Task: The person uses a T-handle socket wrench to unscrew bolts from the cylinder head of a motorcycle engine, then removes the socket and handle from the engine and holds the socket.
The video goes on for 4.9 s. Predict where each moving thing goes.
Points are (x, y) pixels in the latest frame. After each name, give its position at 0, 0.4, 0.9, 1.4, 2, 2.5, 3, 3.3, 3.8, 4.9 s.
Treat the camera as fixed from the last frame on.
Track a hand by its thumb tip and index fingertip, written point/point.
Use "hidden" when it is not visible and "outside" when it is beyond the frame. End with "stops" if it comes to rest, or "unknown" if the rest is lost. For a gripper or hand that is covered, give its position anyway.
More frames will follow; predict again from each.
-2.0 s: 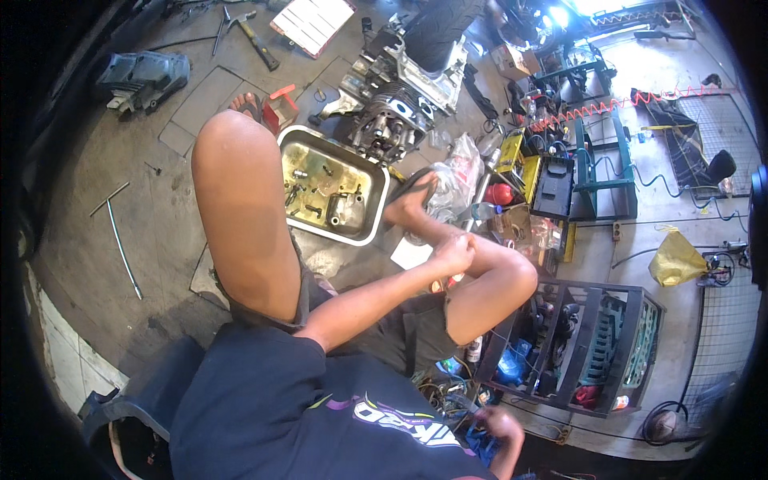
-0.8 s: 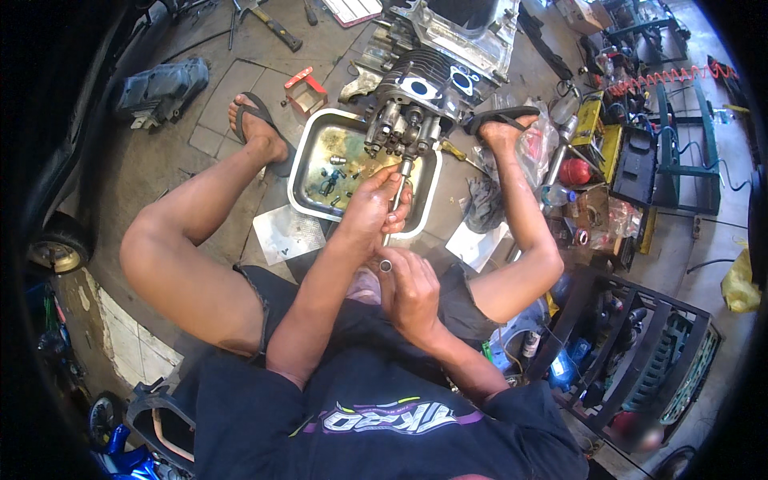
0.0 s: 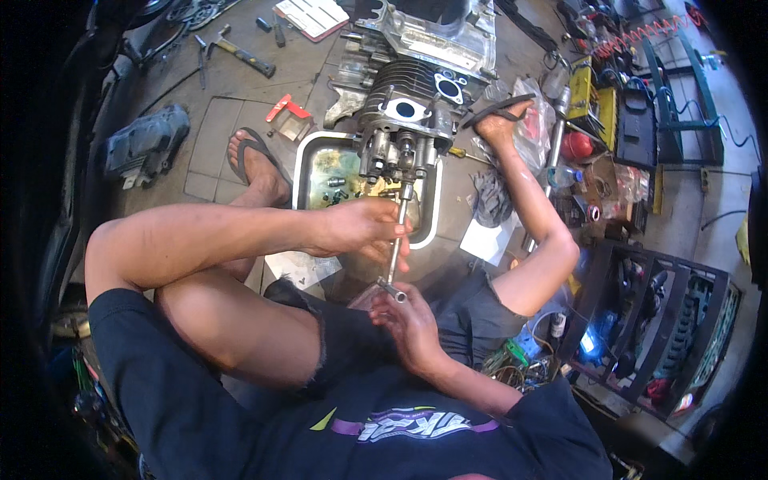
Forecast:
chrome T-handle socket wrench: (397, 244) (399, 245) (399, 242) (403, 246) (401, 246) (400, 243) (406, 244) (405, 245) (402, 244) (366, 237)
left hand: (406, 227)/(411, 233) (406, 226)/(412, 231) (411, 219)/(417, 224) (413, 210)/(417, 221) (409, 209)/(414, 221) (409, 205)/(415, 219) (410, 206)/(415, 218) (410, 207)/(415, 219) (409, 206)/(411, 220) (375, 190)/(389, 208)
right hand: (397, 286)/(380, 289) (401, 294)/(378, 303) (405, 293)/(381, 297) (388, 290)/(375, 292) (399, 285)/(378, 291) (400, 292)/(384, 290) (394, 285)/(380, 275) (403, 266)/(397, 260) (415, 256)/(398, 268) (328, 333)/(322, 318)

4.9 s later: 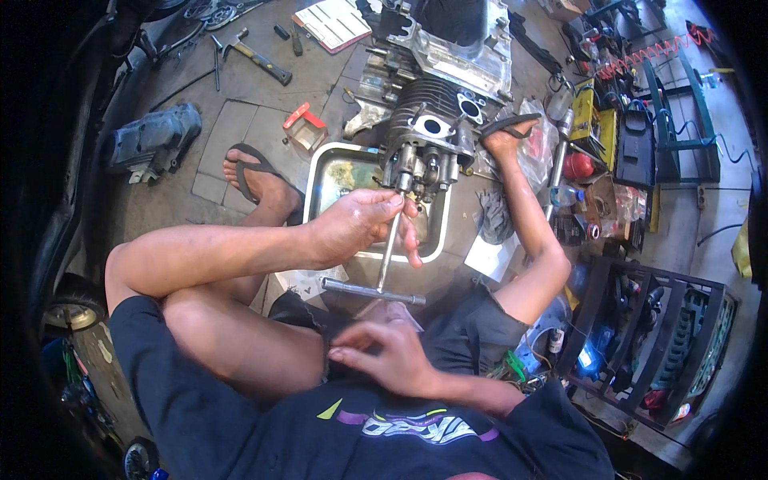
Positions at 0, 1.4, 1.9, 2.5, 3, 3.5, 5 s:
chrome T-handle socket wrench: (390, 244) (395, 234) (387, 231) (392, 235) (379, 237) (377, 231) (384, 234)
left hand: (402, 199)/(413, 217) (406, 195)/(418, 211) (402, 192)/(413, 214) (369, 306)/(385, 310) (366, 277)/(387, 240) (384, 286)/(364, 257) (395, 283)/(372, 248)
right hand: (348, 338)/(343, 322) (391, 291)/(397, 272) (391, 311)/(380, 302) (387, 303)/(400, 288) (395, 253)/(386, 238) (381, 234)/(366, 242) (389, 211)/(368, 204)

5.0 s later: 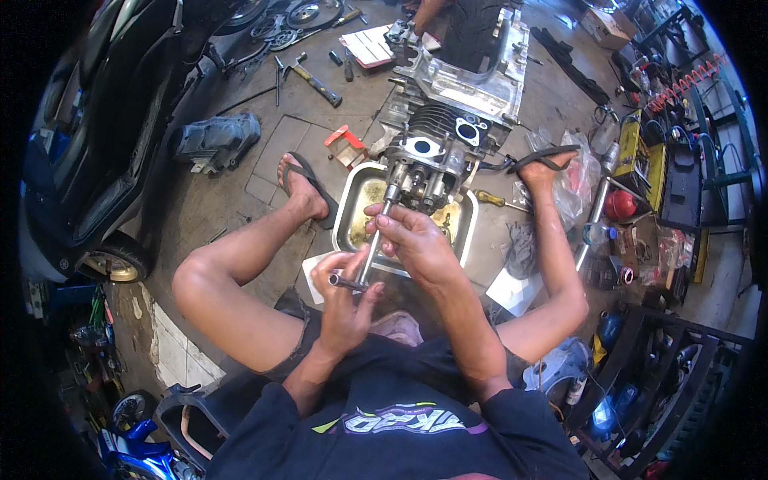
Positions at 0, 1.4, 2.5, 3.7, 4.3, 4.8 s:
chrome T-handle socket wrench: (376, 239) (373, 232) (369, 239) (378, 228) (378, 223) (376, 256)
left hand: (380, 285)/(362, 249) (261, 238)/(296, 235) (321, 248)/(335, 255) (265, 227)/(288, 232) (270, 232)/(304, 261) (308, 228)/(324, 231)
right hand: (380, 218)/(368, 212) (359, 286)/(354, 261) (319, 333)/(332, 309) (363, 284)/(359, 268) (361, 282)/(352, 273) (356, 313)/(351, 298)

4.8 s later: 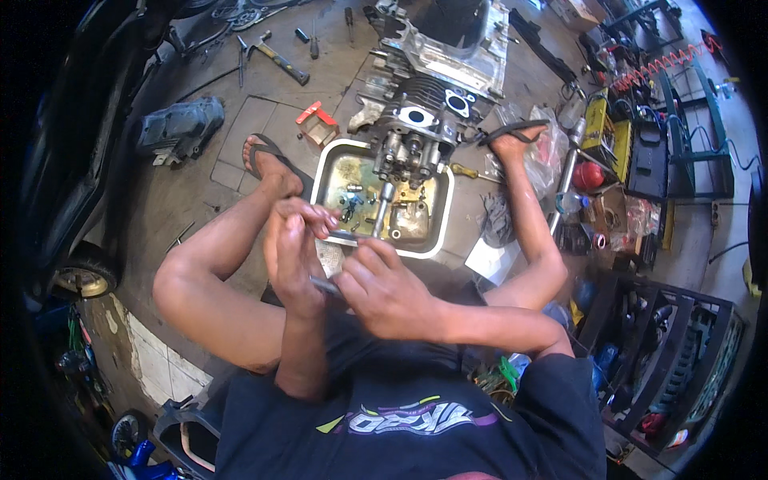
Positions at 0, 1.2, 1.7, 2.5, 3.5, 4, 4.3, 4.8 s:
chrome T-handle socket wrench: (377, 232) (409, 225) (404, 223) (401, 229) (400, 238) (409, 220) (416, 217) (407, 215)
left hand: (303, 207)/(321, 209) (356, 237)/(366, 230) (332, 229)/(345, 236) (405, 282)/(403, 259) (376, 239)/(380, 253) (342, 227)/(349, 236) (343, 228)/(353, 250) (338, 219)/(349, 250)
right hand: (357, 294)/(351, 279) (396, 283)/(397, 270) (386, 284)/(382, 272) (369, 285)/(365, 270) (388, 289)/(386, 276) (393, 278)/(388, 259) (417, 286)/(415, 276) (392, 279)/(392, 271)

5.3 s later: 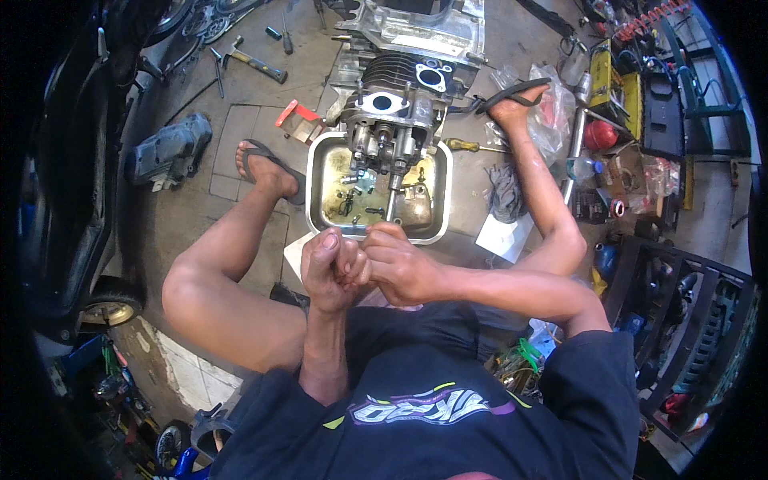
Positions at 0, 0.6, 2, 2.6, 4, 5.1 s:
chrome T-handle socket wrench: (390, 215) (381, 225) (395, 220) (387, 216) (363, 195) (399, 207)
left hand: (325, 234)/(336, 264) (301, 245)/(321, 275) (413, 257)/(398, 253) (388, 268)/(406, 255) (361, 234)/(378, 241) (375, 266)/(416, 247)
right hand: (374, 278)/(372, 274) (363, 286)/(361, 273) (402, 250)/(395, 230) (380, 207)/(372, 223) (352, 200)/(353, 216) (406, 301)/(411, 284)

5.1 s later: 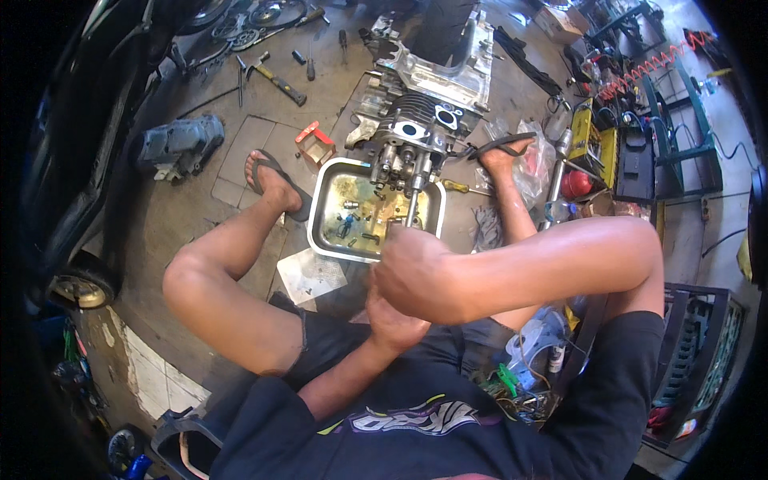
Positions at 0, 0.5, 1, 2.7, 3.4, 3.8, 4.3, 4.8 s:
chrome T-handle socket wrench: (410, 217) (421, 214) (395, 214) (400, 221) (411, 217) (410, 216) (413, 212) (412, 210)
left hand: (381, 270)/(418, 256) (361, 238)/(380, 229) (297, 232)/(339, 250) (467, 331)/(440, 309) (337, 232)/(359, 261) (316, 225)/(338, 243) (303, 233)/(333, 258) (349, 235)/(353, 266)
right hand: (412, 296)/(416, 284) (434, 277)/(420, 258) (414, 285)/(396, 269) (364, 296)/(362, 279) (385, 279)/(377, 266) (397, 280)/(390, 269) (399, 290)/(390, 273) (388, 278)/(384, 268)

